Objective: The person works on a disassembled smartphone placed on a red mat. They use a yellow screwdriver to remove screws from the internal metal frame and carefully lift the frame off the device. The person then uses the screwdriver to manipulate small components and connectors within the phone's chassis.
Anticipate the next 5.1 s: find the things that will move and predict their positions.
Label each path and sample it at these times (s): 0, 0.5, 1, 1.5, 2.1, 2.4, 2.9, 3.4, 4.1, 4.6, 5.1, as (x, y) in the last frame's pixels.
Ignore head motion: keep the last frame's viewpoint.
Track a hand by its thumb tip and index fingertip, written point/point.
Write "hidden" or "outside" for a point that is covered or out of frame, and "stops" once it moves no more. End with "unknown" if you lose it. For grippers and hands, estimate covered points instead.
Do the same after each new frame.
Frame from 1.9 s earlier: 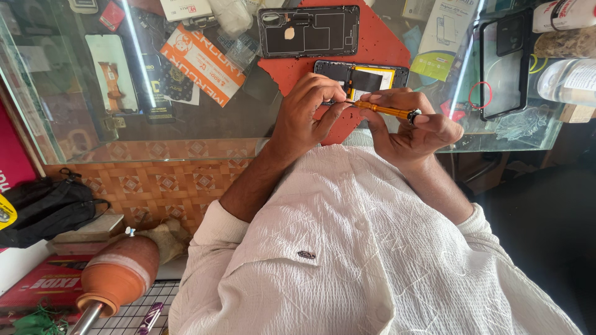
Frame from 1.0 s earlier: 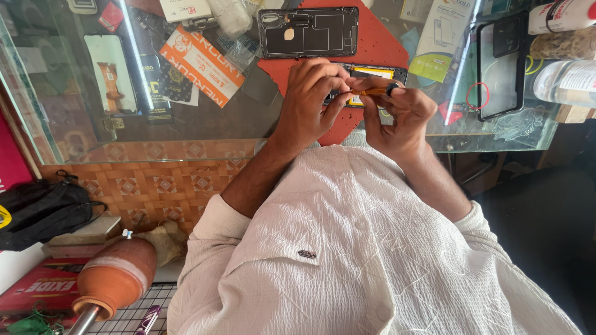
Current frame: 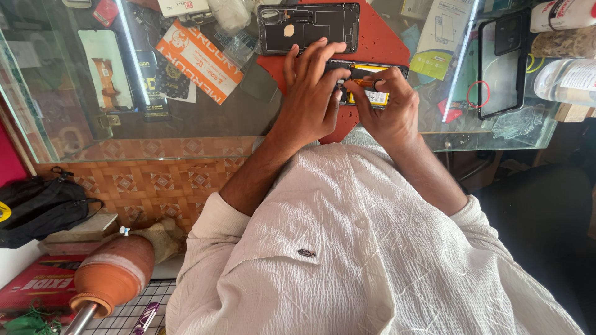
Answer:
yellow screwdriver: (365, 84) (368, 76) (367, 76) (369, 79) (363, 79) (364, 82) (367, 85) (366, 78) (372, 73) (366, 101) (362, 105)
left hand: (337, 94)/(345, 75) (335, 78)/(332, 49) (354, 10)/outside (354, 1)/outside (287, 77)/(285, 64) (273, 76)/(272, 67) (288, 80)/(285, 75) (293, 74)/(286, 75) (294, 82)/(285, 72) (325, 101)/(308, 90) (325, 101)/(304, 94)
right hand: (355, 86)/(379, 80) (354, 86)/(385, 76) (348, 85)/(380, 74) (352, 83)/(385, 76) (357, 85)/(383, 76) (356, 87)/(388, 80) (351, 84)/(379, 83) (360, 85)/(384, 77) (360, 79)/(392, 70) (348, 104)/(395, 101) (345, 108)/(390, 105)

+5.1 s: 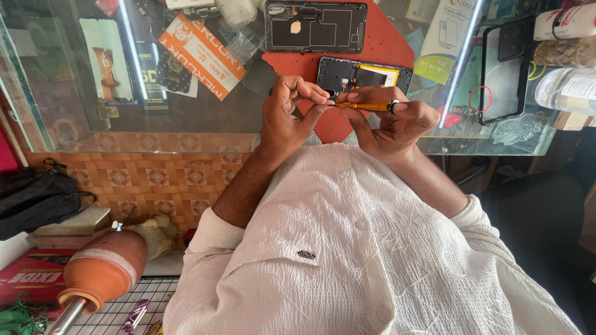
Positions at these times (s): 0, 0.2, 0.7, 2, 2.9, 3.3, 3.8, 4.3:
yellow screwdriver: (365, 106) (361, 107) (348, 110) (328, 88) (324, 87) (330, 83) (328, 86) (333, 92)
left hand: (326, 101)/(306, 93) (326, 104)/(306, 94) (323, 101)/(302, 89) (323, 94)/(299, 71) (294, 83)/(288, 83) (295, 79)/(289, 80) (296, 79)/(287, 79) (293, 84)/(287, 82)
right hand: (347, 109)/(394, 107) (344, 110)/(390, 108) (337, 109)/(364, 109) (320, 91)/(334, 82) (320, 97)/(341, 87) (318, 90)/(340, 80) (322, 92)/(341, 83) (315, 93)/(344, 86)

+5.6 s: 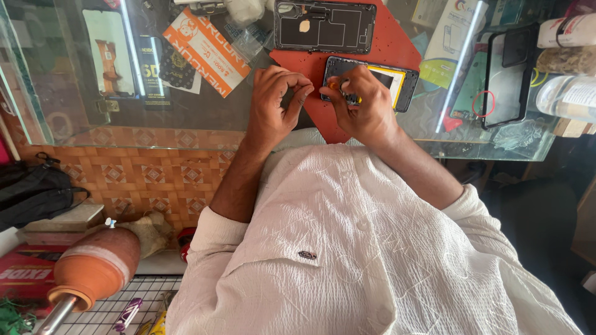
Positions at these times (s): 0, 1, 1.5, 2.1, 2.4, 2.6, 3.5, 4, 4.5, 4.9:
yellow screwdriver: (337, 86) (349, 99) (353, 54) stops
left hand: (313, 89)/(305, 84) (329, 97)/(316, 92) (329, 75)/(329, 60) (322, 82)/(330, 59) (324, 79)/(331, 57) (330, 84)/(323, 58) (285, 60)/(290, 53) (301, 62)/(306, 50) (312, 70)/(314, 55) (305, 73)/(313, 56)
right hand: (330, 89)/(349, 85) (334, 103)/(370, 98) (355, 63)/(372, 54) (353, 63)/(368, 53) (345, 61)/(368, 49) (342, 62)/(367, 46) (334, 63)/(358, 43) (337, 60)/(365, 46) (338, 65)/(361, 52) (334, 56)/(356, 49)

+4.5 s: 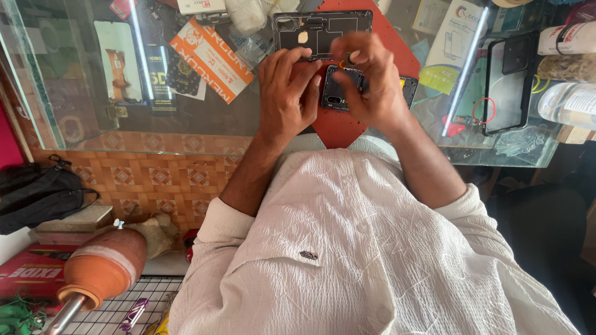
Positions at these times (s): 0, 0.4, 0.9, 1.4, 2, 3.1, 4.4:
yellow screwdriver: (347, 61) (350, 62) (351, 64) (410, 47) (477, 70) (439, 88) (358, 112)
left hand: (314, 77)/(316, 62) (308, 80)/(314, 63) (302, 77)/(309, 61) (339, 45)/(345, 30) (367, 28)/(365, 27) (339, 70)/(328, 46) (336, 116)/(332, 85)
right hand: (339, 71)/(361, 59) (335, 64)/(356, 57) (334, 67)/(359, 61) (393, 49)/(443, 41) (455, 68)/(512, 75) (417, 87)/(476, 89) (355, 115)/(371, 112)

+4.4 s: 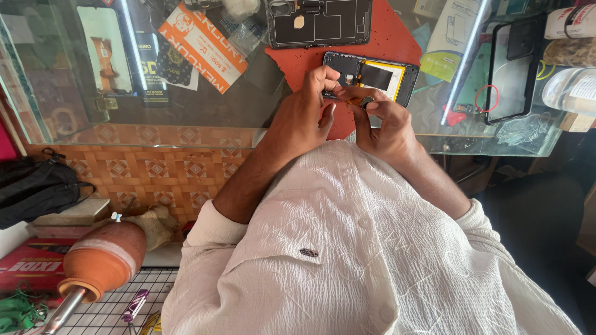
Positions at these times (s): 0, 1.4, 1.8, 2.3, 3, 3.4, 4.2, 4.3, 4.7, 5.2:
yellow screwdriver: (357, 101) (351, 103) (352, 100) (353, 103) (350, 103) (350, 104) (350, 97) (352, 97) (376, 81) (364, 122)
left hand: (333, 107)/(329, 73) (365, 44)/(356, 42) (363, 42)/(357, 37) (345, 27)/(346, 20) (315, 58)/(306, 44) (308, 74)/(308, 62) (313, 92)/(310, 80) (316, 97)/(313, 85) (326, 111)/(323, 102) (336, 124)/(338, 120)
right hand: (353, 105)/(371, 102) (339, 109)/(357, 106) (336, 111)/(359, 109) (337, 108)/(358, 108) (331, 105)/(360, 103) (334, 111)/(359, 105) (343, 103)/(362, 100) (346, 100)/(364, 98) (363, 101)/(373, 83) (355, 123)/(359, 115)

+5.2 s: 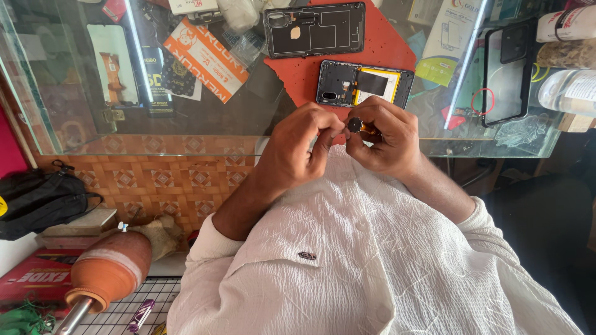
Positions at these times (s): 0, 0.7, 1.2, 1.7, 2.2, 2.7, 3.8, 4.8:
yellow screwdriver: (361, 128) (380, 132) (391, 81) (406, 98) (377, 106) (372, 109) (363, 59) (354, 76)
left hand: (334, 129)/(335, 125) (351, 137)/(353, 131) (322, 112)/(319, 110) (321, 105)/(302, 96) (336, 111)/(310, 101) (334, 109)/(309, 101) (330, 78)/(332, 47) (325, 94)/(329, 70)
right hand: (353, 128)/(356, 121) (360, 128)/(368, 122) (380, 93)/(382, 84) (383, 87)/(409, 83) (359, 113)/(406, 106) (354, 115)/(402, 112) (360, 68)/(380, 58) (347, 81)/(365, 74)

